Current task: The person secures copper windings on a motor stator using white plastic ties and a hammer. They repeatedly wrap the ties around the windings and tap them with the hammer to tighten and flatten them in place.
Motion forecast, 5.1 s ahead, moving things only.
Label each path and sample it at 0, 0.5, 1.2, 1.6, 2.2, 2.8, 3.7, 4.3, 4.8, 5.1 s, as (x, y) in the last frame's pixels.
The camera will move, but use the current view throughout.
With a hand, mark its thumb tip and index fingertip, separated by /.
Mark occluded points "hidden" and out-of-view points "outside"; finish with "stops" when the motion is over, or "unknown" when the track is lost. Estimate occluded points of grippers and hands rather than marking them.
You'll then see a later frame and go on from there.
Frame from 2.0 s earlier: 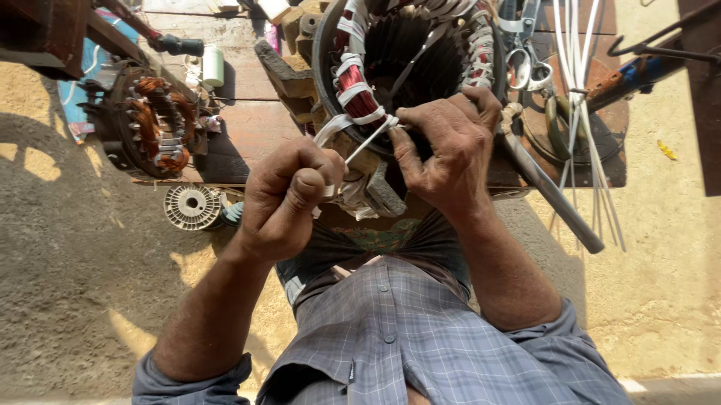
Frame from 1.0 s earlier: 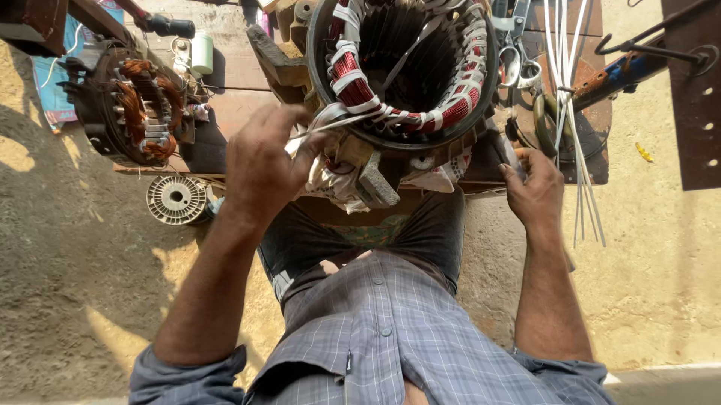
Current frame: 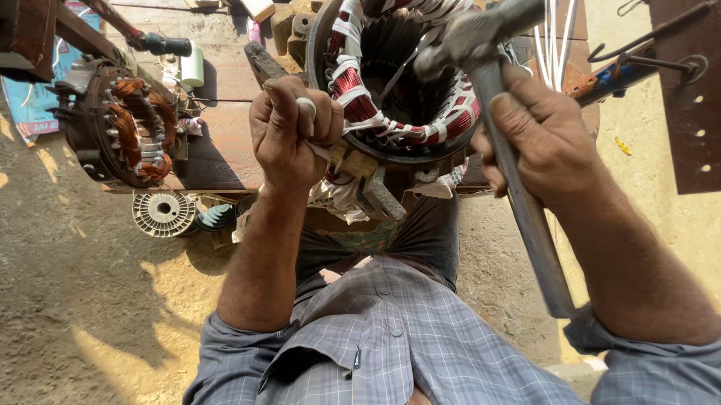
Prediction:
ball-peen hammer: (498, 113) (471, 135) (501, 112) (505, 114) (484, 139) (513, 182) (523, 179) stops
white binding tape: (321, 141) (319, 137) (315, 144) (317, 145) (313, 145) (313, 150) (397, 197) (365, 224) (348, 223) (351, 224)
left hand: (270, 95)/(300, 125) (264, 96)/(297, 130) (263, 104)/(294, 137) (263, 105)/(294, 139) (252, 106)/(285, 140) (269, 107)/(296, 134) (432, 296)/(404, 272) (370, 186)/(368, 177) (358, 102)/(345, 98) (348, 100)/(335, 99)
right hand: (494, 117)/(468, 83) (466, 167)/(475, 98) (502, 80)/(476, 30) (489, 108)/(483, 45) (478, 159)/(473, 82) (502, 173)/(516, 132) (394, 167)/(405, 140) (371, 156)/(367, 133) (375, 165)/(373, 142) (367, 160)/(367, 146)

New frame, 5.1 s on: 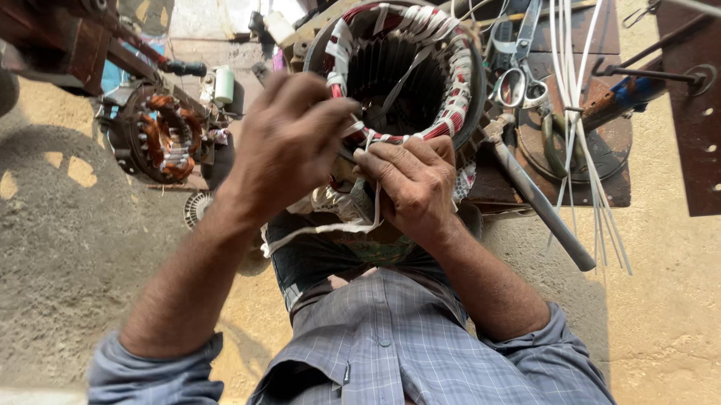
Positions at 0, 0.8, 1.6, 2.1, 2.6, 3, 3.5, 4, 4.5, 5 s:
white binding tape: (344, 228) (351, 225) (346, 226) (216, 154) (370, 169) (380, 164) (235, 73) (271, 136) (312, 135) (381, 181)
left hand: (344, 115)/(336, 114) (360, 128)/(337, 116) (376, 104)/(354, 115) outside/(27, 226) unknown
right hand: (361, 170)/(361, 156) (367, 171)/(362, 160) (366, 171)/(364, 154) (366, 170)/(370, 152) (377, 87)/(368, 88) (383, 90)/(371, 84) (366, 136)/(345, 102) (462, 117)/(535, 81) (455, 106)/(502, 62) (469, 62)/(480, 2)

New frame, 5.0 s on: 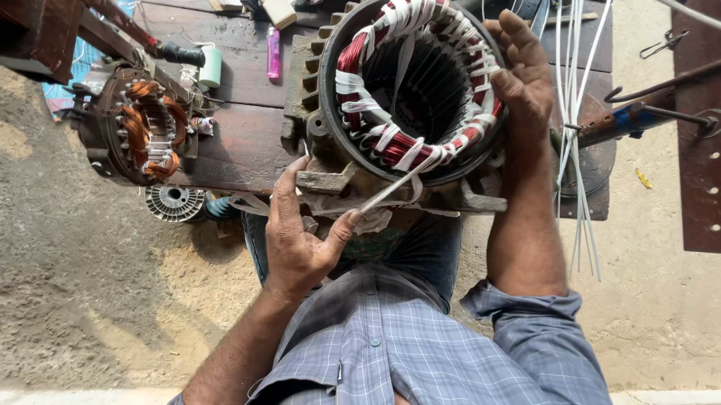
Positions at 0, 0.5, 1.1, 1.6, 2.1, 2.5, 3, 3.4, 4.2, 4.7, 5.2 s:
ball-peen hammer: (527, 214) (527, 214) (527, 214) (527, 214) (527, 214) (537, 188) (531, 188) (526, 190) (518, 240) (499, 203) (498, 112)
white binding tape: (389, 191) (378, 237) (415, 227) (417, 187) (411, 187) (412, 188) (414, 189) (411, 188) (412, 190) stops
left hand: (351, 215)/(297, 161) (359, 286)/(357, 277) (433, 216)/(451, 213) (427, 253)/(443, 259) (413, 248)/(427, 243) (399, 242)/(416, 238) (390, 246)/(410, 240) (366, 241)/(390, 233) (370, 243)/(391, 239) (391, 257)/(411, 245) (395, 259)/(412, 247)
right hand: (489, 73)/(502, 8) (397, 201)/(391, 183) (468, 193)/(487, 154) (412, 174)/(454, 131) (508, 165)/(530, 149) (524, 193)/(541, 180) (510, 204)/(541, 177) (502, 205)/(524, 180) (509, 227)/(518, 222) (502, 213)/(510, 190) (509, 133)/(493, 99)

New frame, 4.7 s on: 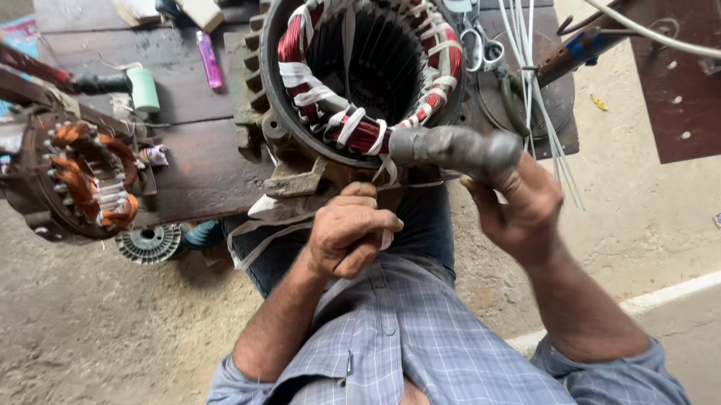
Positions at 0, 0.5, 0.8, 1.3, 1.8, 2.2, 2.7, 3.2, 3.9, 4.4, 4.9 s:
ball-peen hammer: (473, 160) (448, 62) (441, 46) (440, 15) (494, 108) (516, 127) (474, 157) (504, 149) (497, 149) (508, 152) (508, 152)
white binding tape: (385, 169) (387, 172) (388, 175) (388, 172) (387, 169) (383, 168) (381, 168) (377, 167) (379, 169) (397, 197) (376, 176)
left hand: (380, 239)/(397, 223) (385, 240)/(398, 224) (387, 241)/(397, 225) (384, 239)/(396, 223) (382, 236)/(396, 222) (374, 233)/(392, 220) (372, 238)/(387, 221) (377, 231)/(394, 220) (404, 231)/(421, 227) (415, 265)/(430, 238) (380, 108)/(357, 110)
right hand: (477, 168)/(480, 144) (466, 87)/(442, 56) (473, 75)/(450, 42) (463, 67)/(441, 24) (500, 127)/(493, 75) (494, 147)/(518, 106) (470, 175)/(490, 150) (484, 166)/(502, 138) (454, 120)/(459, 106) (381, 170)/(384, 148) (392, 166)/(385, 148)

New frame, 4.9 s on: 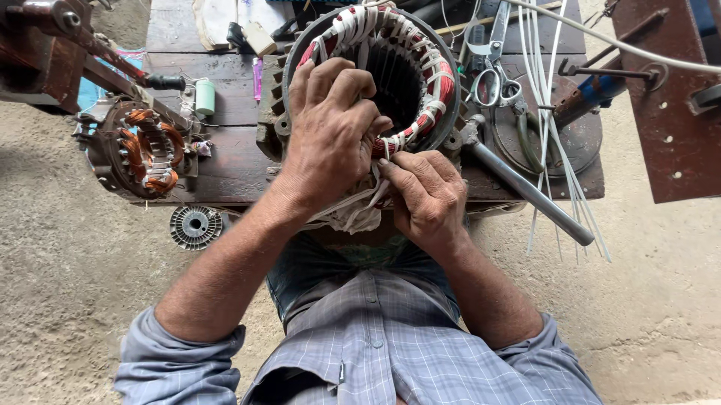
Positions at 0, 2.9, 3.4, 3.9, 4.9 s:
white binding tape: (376, 186) (362, 203) (360, 192) (252, 106) (361, 169)
left hand: (386, 126)/(367, 127) (111, 196)/(120, 207) (316, 99)/(302, 102) (195, 89)/(142, 53) (377, 144)/(375, 160)
right hand: (392, 179)/(384, 160) (399, 152)/(391, 142) (389, 161)/(375, 148) (380, 163)/(374, 152) (370, 160)/(395, 107)

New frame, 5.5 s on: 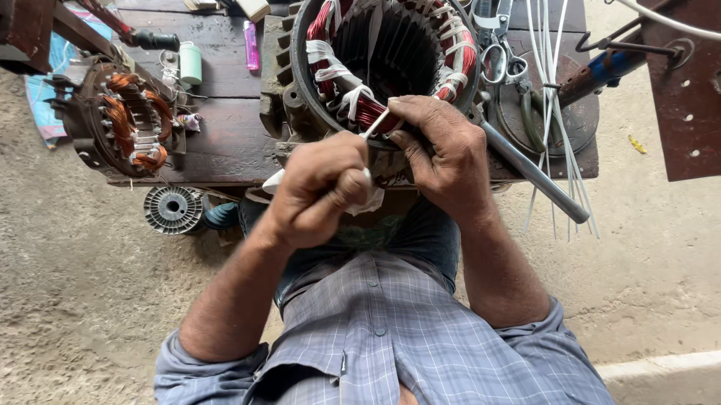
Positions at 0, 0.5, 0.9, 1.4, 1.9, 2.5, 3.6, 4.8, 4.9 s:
ball-peen hammer: (522, 163) (522, 163) (522, 163) (512, 161) (569, 176) (503, 209) (571, 132) (476, 173) (514, 143)
white binding tape: (373, 129) (372, 143) (369, 148) (361, 145) (373, 154) stops
left hand: (390, 192)/(364, 202) (390, 239)/(365, 227) (385, 229)/(361, 220) (381, 213)/(356, 211) (383, 223)/(366, 220) (378, 228)/(358, 220) (367, 223)/(350, 220) stops
right hand: (393, 135)/(395, 103) (385, 137)/(387, 112) (520, 117)/(528, 111) (490, 158)/(508, 143) (531, 185)/(560, 169) (485, 170)/(483, 155) (487, 148)/(487, 121) (468, 166)/(468, 148) (487, 147)/(491, 117)

